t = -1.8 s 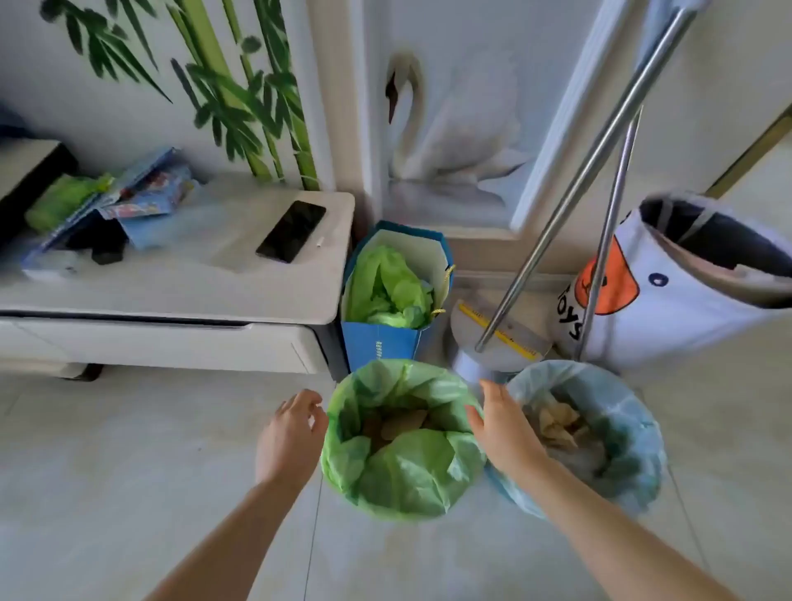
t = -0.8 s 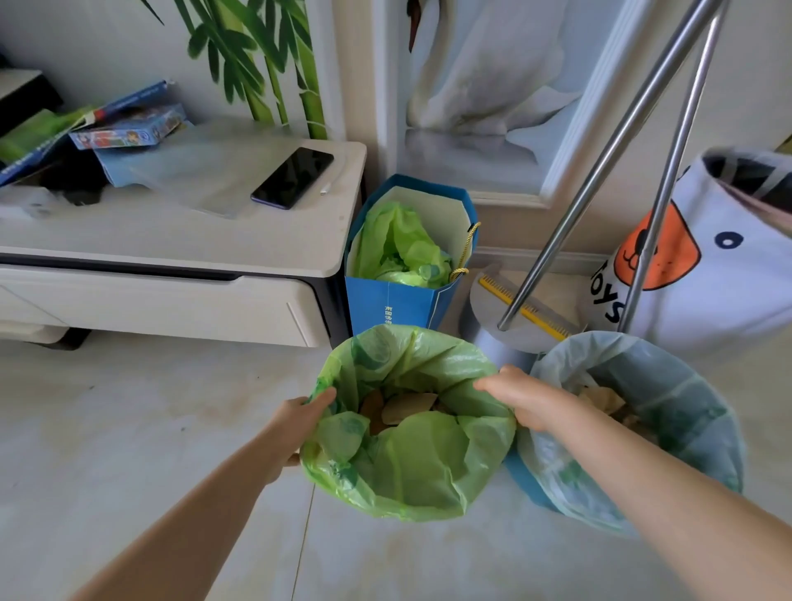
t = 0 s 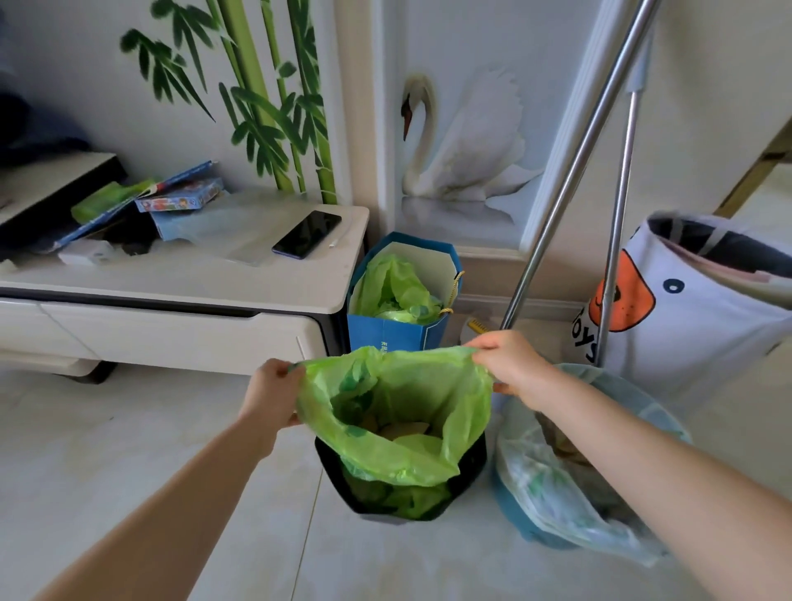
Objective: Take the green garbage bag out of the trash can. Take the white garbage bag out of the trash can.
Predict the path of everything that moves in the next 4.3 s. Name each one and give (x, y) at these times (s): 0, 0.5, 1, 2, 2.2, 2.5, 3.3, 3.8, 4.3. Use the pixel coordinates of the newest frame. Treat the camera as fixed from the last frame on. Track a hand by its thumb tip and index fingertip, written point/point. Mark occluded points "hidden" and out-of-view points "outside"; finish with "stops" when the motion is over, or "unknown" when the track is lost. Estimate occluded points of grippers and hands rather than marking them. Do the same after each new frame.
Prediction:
green garbage bag with lime print: (396, 421) (393, 456) (405, 427) outside outside outside outside outside (417, 578)
left hand: (300, 367)/(306, 370) (286, 445)/(294, 433) (249, 344)/(268, 343) outside outside/(73, 573) outside (173, 573)/(182, 571) (197, 579)/(204, 556) (367, 549)/(375, 536)
right hand: (478, 360)/(461, 356) (513, 424)/(505, 416) (552, 316)/(521, 312) outside outside outside (534, 560)/(525, 564) (570, 563)/(553, 558) (616, 555)/(611, 543)

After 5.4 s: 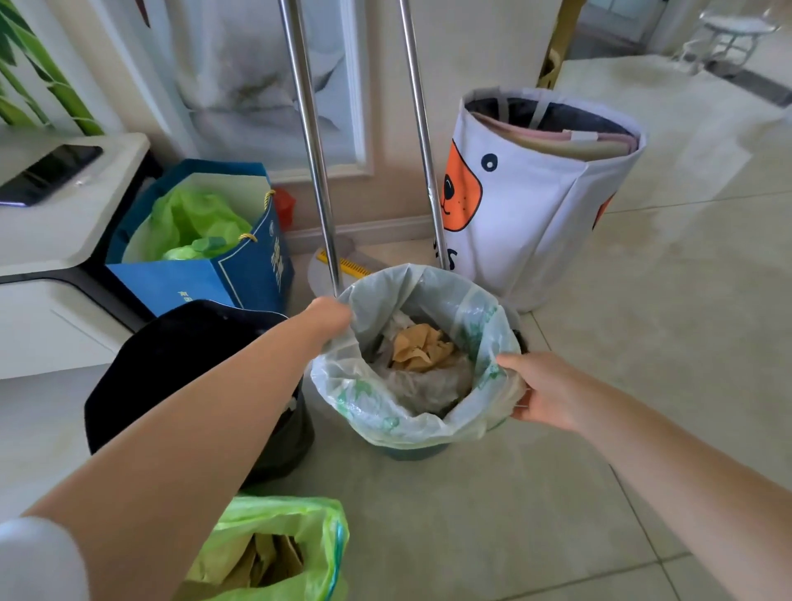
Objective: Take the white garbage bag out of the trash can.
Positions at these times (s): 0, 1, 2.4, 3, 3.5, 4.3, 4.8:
white garbage bag with green leaf print: (417, 357) (418, 356) (427, 294) (561, 318) hidden outside outside
left hand: (345, 315)/(342, 318) (311, 299)/(303, 300) (251, 116)/(270, 128) unknown
right hand: (492, 364)/(491, 367) (551, 347)/(538, 332) (642, 137)/(629, 129) unknown

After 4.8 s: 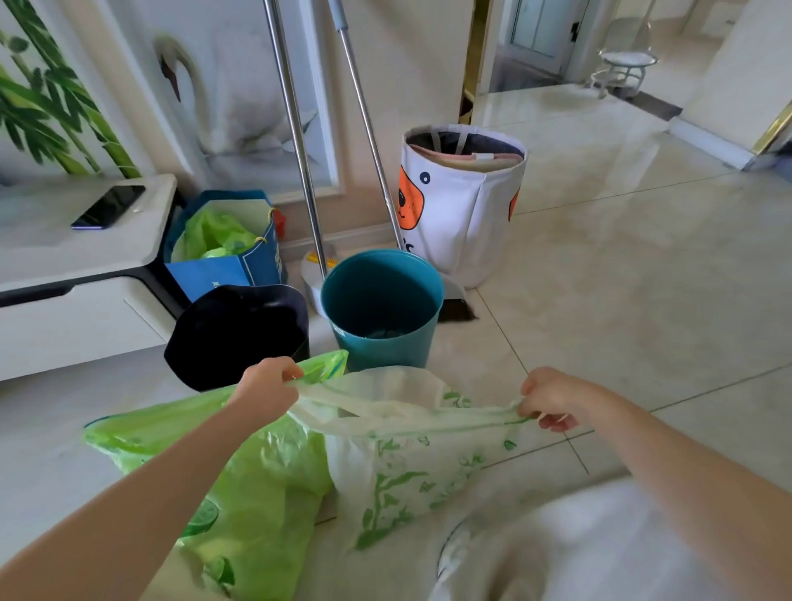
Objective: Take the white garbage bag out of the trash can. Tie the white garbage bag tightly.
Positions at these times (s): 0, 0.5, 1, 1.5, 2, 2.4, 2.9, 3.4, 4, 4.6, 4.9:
white garbage bag with green leaf print: (408, 449) (411, 457) (386, 447) (375, 450) (379, 463) (385, 471) (398, 469) (412, 466) (377, 458) (368, 475) (360, 469)
left hand: (286, 391)/(299, 378) (324, 401)/(322, 404) (312, 371)/(307, 375) (327, 301)/(336, 311) (328, 272)/(344, 264) (376, 294)/(391, 265) (408, 396)/(408, 336) (430, 361)/(422, 341) (413, 361)/(387, 380) (384, 368)/(384, 367) (360, 349)/(364, 359)
right hand: (521, 415)/(523, 404) (543, 431)/(541, 428) (480, 353)/(486, 357) (441, 277)/(443, 283) (435, 252)/(436, 263) (375, 294)/(394, 280) (407, 300)/(399, 308) (407, 256)/(400, 262) (410, 235)/(401, 247) (389, 256)/(380, 266) (403, 260)/(396, 248)

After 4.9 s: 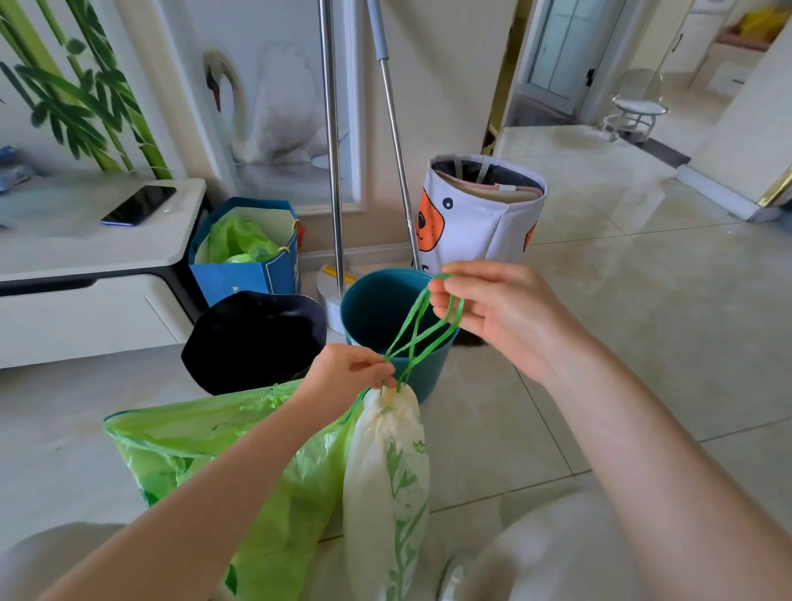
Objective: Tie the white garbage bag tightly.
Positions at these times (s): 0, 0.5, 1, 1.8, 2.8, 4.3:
left hand: (388, 368)/(392, 378) (392, 386)/(403, 397) (408, 403)/(407, 418) (388, 384)/(396, 392) (367, 399)/(365, 398) (343, 460)/(339, 465)
right hand: (448, 285)/(440, 273) (434, 285)/(423, 277) (416, 319)/(417, 297) (419, 371)/(409, 387) (388, 396)/(385, 406) (444, 392)/(444, 406)

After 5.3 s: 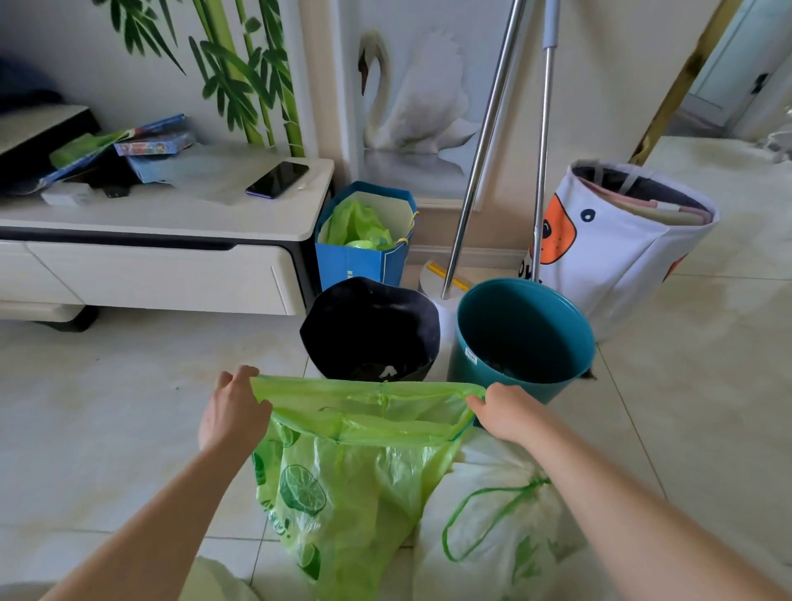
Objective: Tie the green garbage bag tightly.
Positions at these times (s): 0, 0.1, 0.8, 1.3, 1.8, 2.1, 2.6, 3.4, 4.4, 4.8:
green garbage bag with lime print: (356, 477) (355, 470) (349, 460) (344, 503) (346, 538) (346, 553) (345, 571) (381, 554) (346, 552) (363, 562)
left hand: (263, 403)/(255, 374) (258, 402)/(241, 367) (257, 389)/(261, 394) (258, 409)/(261, 423) (279, 324)/(290, 339) (321, 362)/(326, 369) (352, 370)/(380, 362) (454, 472)/(418, 408) (382, 427)/(389, 385) (388, 427)/(382, 430)
right hand: (471, 392)/(492, 405) (466, 395)/(488, 412) (469, 394)/(468, 397) (452, 378)/(469, 388) (427, 318)/(424, 337) (413, 325)/(414, 341) (371, 365)/(377, 365) (358, 372)/(337, 374) (400, 344)/(378, 323) (412, 325)/(390, 311)

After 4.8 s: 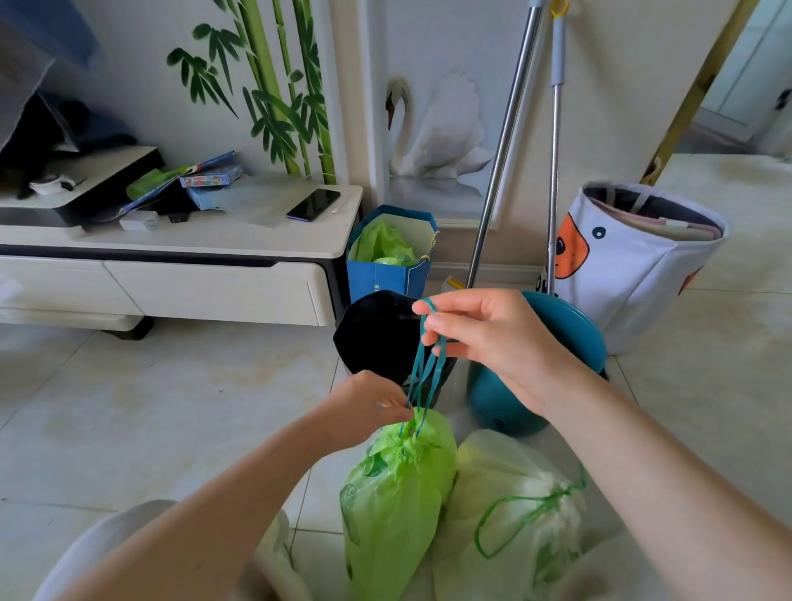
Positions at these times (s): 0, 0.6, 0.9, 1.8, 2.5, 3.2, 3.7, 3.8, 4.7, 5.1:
green garbage bag with lime print: (396, 502) (390, 513) (405, 522) (388, 522) (386, 526) (372, 525) (369, 520) (367, 521) (369, 514) (370, 506)
left hand: (413, 410)/(408, 414) (407, 410)/(406, 429) (431, 438)/(428, 437) (402, 412)/(404, 431) (406, 426)/(412, 421) (381, 422)/(380, 411) (387, 413)/(389, 412) (388, 408)/(382, 413) (371, 405)/(382, 408) (376, 404)/(378, 408)
right hand: (433, 319)/(416, 308) (437, 312)/(424, 315) (420, 311)/(410, 313) (441, 405)/(444, 431) (405, 425)/(395, 421) (389, 424)/(387, 422) (392, 416)/(385, 412) (392, 417)/(393, 415) (429, 357)/(433, 367) (462, 325)/(482, 333)

